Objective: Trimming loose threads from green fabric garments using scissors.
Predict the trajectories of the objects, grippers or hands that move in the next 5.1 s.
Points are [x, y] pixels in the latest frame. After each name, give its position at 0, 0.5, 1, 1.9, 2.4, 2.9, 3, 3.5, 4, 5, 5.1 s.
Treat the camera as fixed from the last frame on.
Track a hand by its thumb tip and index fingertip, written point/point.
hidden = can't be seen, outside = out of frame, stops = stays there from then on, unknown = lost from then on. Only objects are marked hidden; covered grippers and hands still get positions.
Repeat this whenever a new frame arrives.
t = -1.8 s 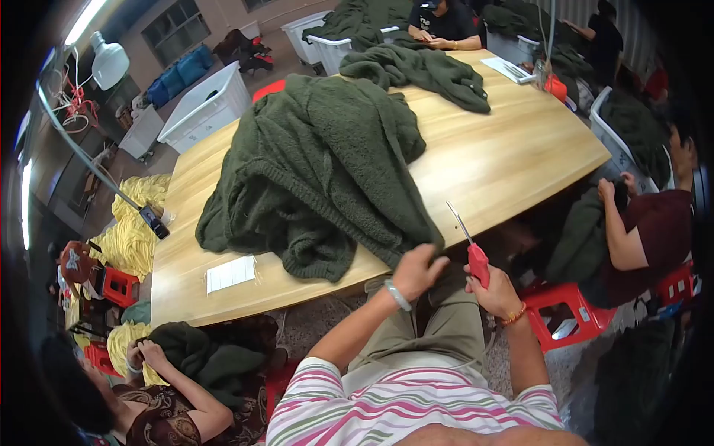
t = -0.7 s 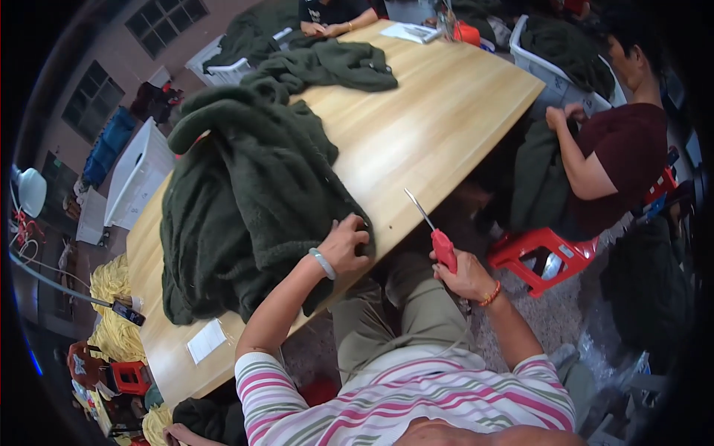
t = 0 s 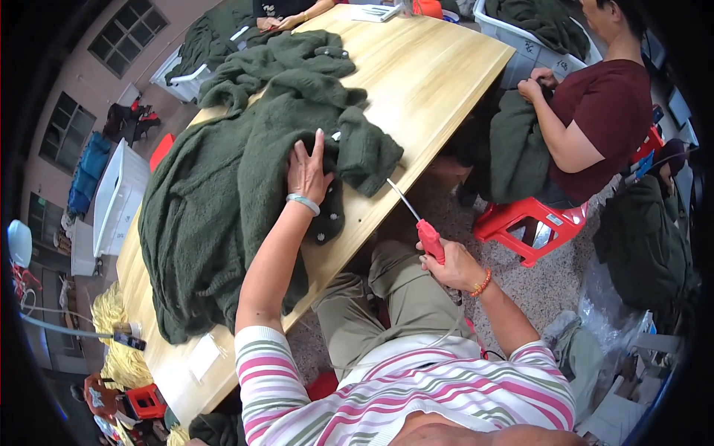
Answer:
red-handled thread trimming tool: [428, 236] [445, 229] [435, 229] [431, 227] [442, 235] [437, 240] [432, 241] [421, 240] [414, 236] [423, 245] [424, 245]
green knit cardigan: [296, 156] [321, 127] [323, 139] [336, 132] [319, 138] [321, 145] [319, 149] [322, 151] [315, 153] [323, 155] [324, 155]
left hand: [326, 178]/[320, 132] [268, 102]/[266, 102] [376, 182]/[379, 146] [369, 211]/[357, 212] [342, 166]/[336, 152] [358, 174]/[355, 166] [365, 179]/[358, 171] [373, 174]/[362, 169] [377, 177]/[365, 176] [373, 189]/[371, 182] [373, 190]/[372, 184]
right hand: [426, 258]/[422, 248] [432, 252]/[431, 242] [428, 249]/[427, 240] [428, 252]/[429, 239] [436, 257]/[438, 249] [435, 260]/[437, 249] [432, 262]/[432, 250] [423, 259]/[426, 252] [418, 255]/[423, 249] [429, 265]/[432, 259] [430, 265]/[433, 260]

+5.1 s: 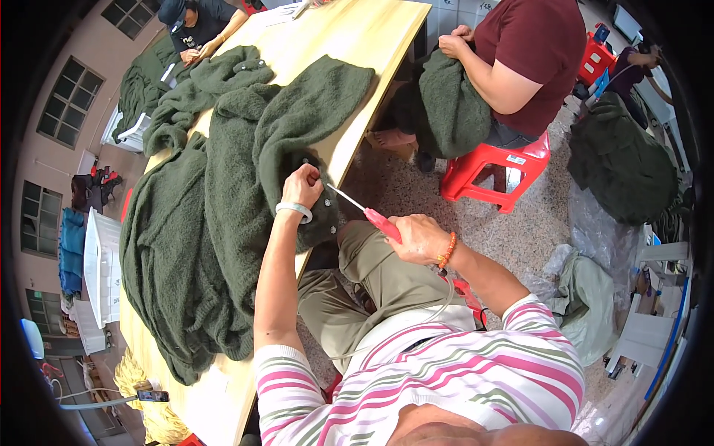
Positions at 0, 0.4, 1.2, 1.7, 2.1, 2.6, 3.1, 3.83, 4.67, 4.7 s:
red-handled thread trimming tool: [378, 221] [388, 214] [396, 226] [386, 236] [396, 224] [394, 241] [412, 218] [398, 212] [346, 226] [347, 226]
green knit cardigan: [262, 162] [262, 161] [254, 179] [260, 163] [260, 161] [263, 163] [258, 168] [161, 363] [204, 399] [200, 399]
left hand: [318, 181]/[316, 175] [319, 175]/[312, 168] [322, 183]/[316, 181] [312, 187]/[310, 185] [332, 207]/[324, 185] [324, 208]/[332, 193] [291, 230]/[251, 204] [117, 367]/[107, 348] [141, 360]/[135, 374] [145, 344]/[136, 357]
right hand: [389, 239]/[393, 232] [396, 237]/[397, 228] [402, 245]/[402, 236] [397, 250]/[400, 242] [402, 243]/[403, 234] [406, 259]/[409, 250] [419, 239]/[415, 230] [401, 233]/[397, 226] [355, 244]/[352, 238] [354, 244]/[351, 238]

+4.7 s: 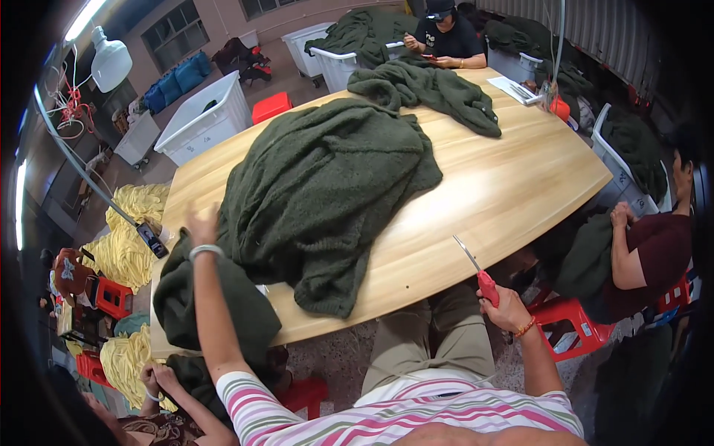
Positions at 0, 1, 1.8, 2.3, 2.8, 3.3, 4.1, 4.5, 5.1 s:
red-handled thread trimming tool: [486, 284] [520, 283] [501, 288] [482, 292] [489, 286] [492, 281] [502, 290] [500, 306] [505, 297]
green knit cardigan: [329, 187] [356, 186] [355, 191] [348, 188] [351, 183] [351, 189] [367, 197] [355, 187] [364, 190]
left hand: [207, 208]/[181, 205] [417, 239]/[415, 226] [438, 233]/[437, 219] [443, 242]/[442, 235] [446, 234]/[442, 228] [434, 206]/[438, 200] [442, 293]/[457, 273] [459, 279]/[472, 256] [452, 264]/[459, 254]
right hand: [481, 300]/[480, 294] [511, 297]/[509, 291] [497, 305]/[497, 297] [487, 311]/[490, 308] [488, 306]/[490, 300] [493, 297]/[493, 290] [499, 304]/[502, 297] [504, 321]/[505, 313] [505, 314]/[507, 304]

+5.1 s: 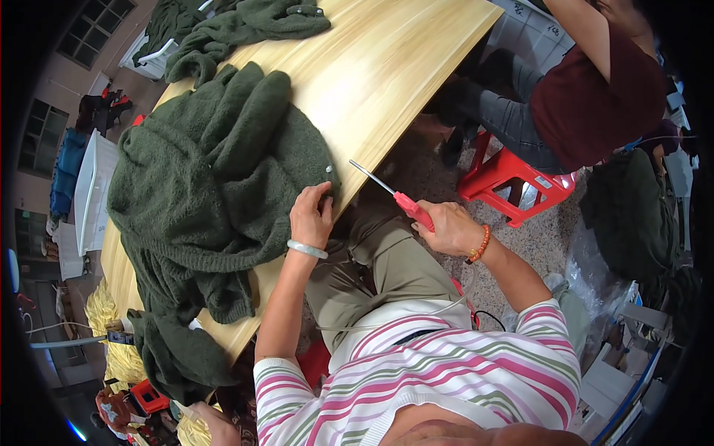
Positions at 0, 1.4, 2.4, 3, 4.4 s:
red-handled thread trimming tool: [409, 206] [391, 244] [406, 233] [408, 237] [426, 220]
green knit cardigan: [218, 173] [216, 159] [199, 178] [215, 173] [212, 182]
left hand: [329, 198]/[329, 185] [314, 189]/[315, 186] [285, 218]/[281, 203] [325, 208]/[323, 198] [195, 222]/[170, 219]
right hand: [418, 227]/[418, 211] [412, 260]/[411, 255] [420, 249]/[418, 235] [423, 250]/[420, 237] [431, 238]/[426, 225]

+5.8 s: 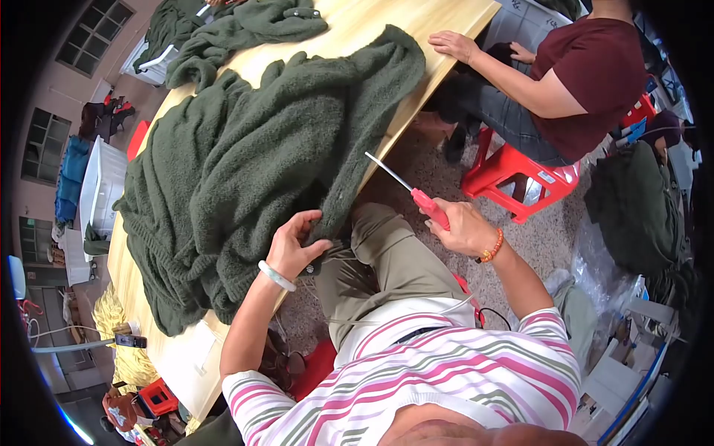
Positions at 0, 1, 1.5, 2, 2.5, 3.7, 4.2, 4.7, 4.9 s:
red-handled thread trimming tool: [426, 204] [420, 215] [415, 209] [424, 222] [410, 232] [407, 257] [428, 225] [431, 212] [452, 205]
green knit cardigan: [296, 145] [321, 123] [293, 147] [298, 149] [293, 149] [273, 172] [261, 179] [301, 129] [338, 77]
left hand: [327, 245]/[319, 214] [332, 165]/[328, 160] [332, 162]/[334, 158] [347, 198]/[344, 194] [345, 190]/[342, 190] [310, 178]/[320, 169] [315, 213]/[315, 208] [276, 177]/[274, 174] [320, 102]/[315, 102]
right hand: [431, 224]/[431, 210] [432, 232]/[432, 222] [430, 230]/[428, 217] [436, 238]/[433, 225] [427, 248]/[428, 240] [424, 267]/[419, 258] [434, 243]/[432, 226] [438, 230]/[435, 216] [452, 225]/[450, 212]

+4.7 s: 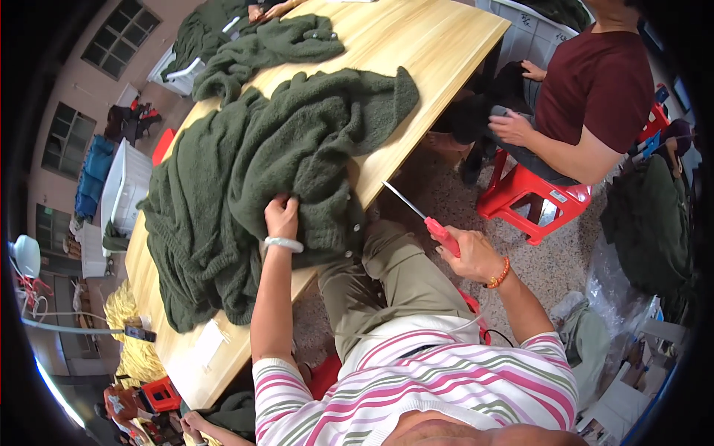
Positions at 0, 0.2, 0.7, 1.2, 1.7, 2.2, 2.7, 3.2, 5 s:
red-handled thread trimming tool: [438, 232] [459, 226] [478, 226] [438, 231] [449, 226] [437, 230] [451, 230] [448, 221] [405, 211]
green knit cardigan: [312, 151] [345, 104] [507, 115] stops
green knit cardigan: [199, 212] [199, 212] [199, 212] [212, 209] [186, 229] [217, 216] [216, 206] [254, 179] [251, 186]
left hand: [293, 195]/[292, 192] [336, 125]/[332, 124] [385, 137]/[377, 115] [170, 211]/[160, 223] [290, 206]/[294, 201] [304, 277]/[302, 269] [241, 151]/[219, 146] [333, 146]/[331, 126] [328, 140]/[333, 138]
right hand: [444, 250]/[442, 236] [458, 245]/[457, 232] [473, 242]/[469, 231] [441, 248]/[436, 235] [448, 245]/[446, 230] [438, 248]/[438, 235] [447, 248]/[447, 236] [447, 240]/[449, 226] [415, 230]/[419, 220]

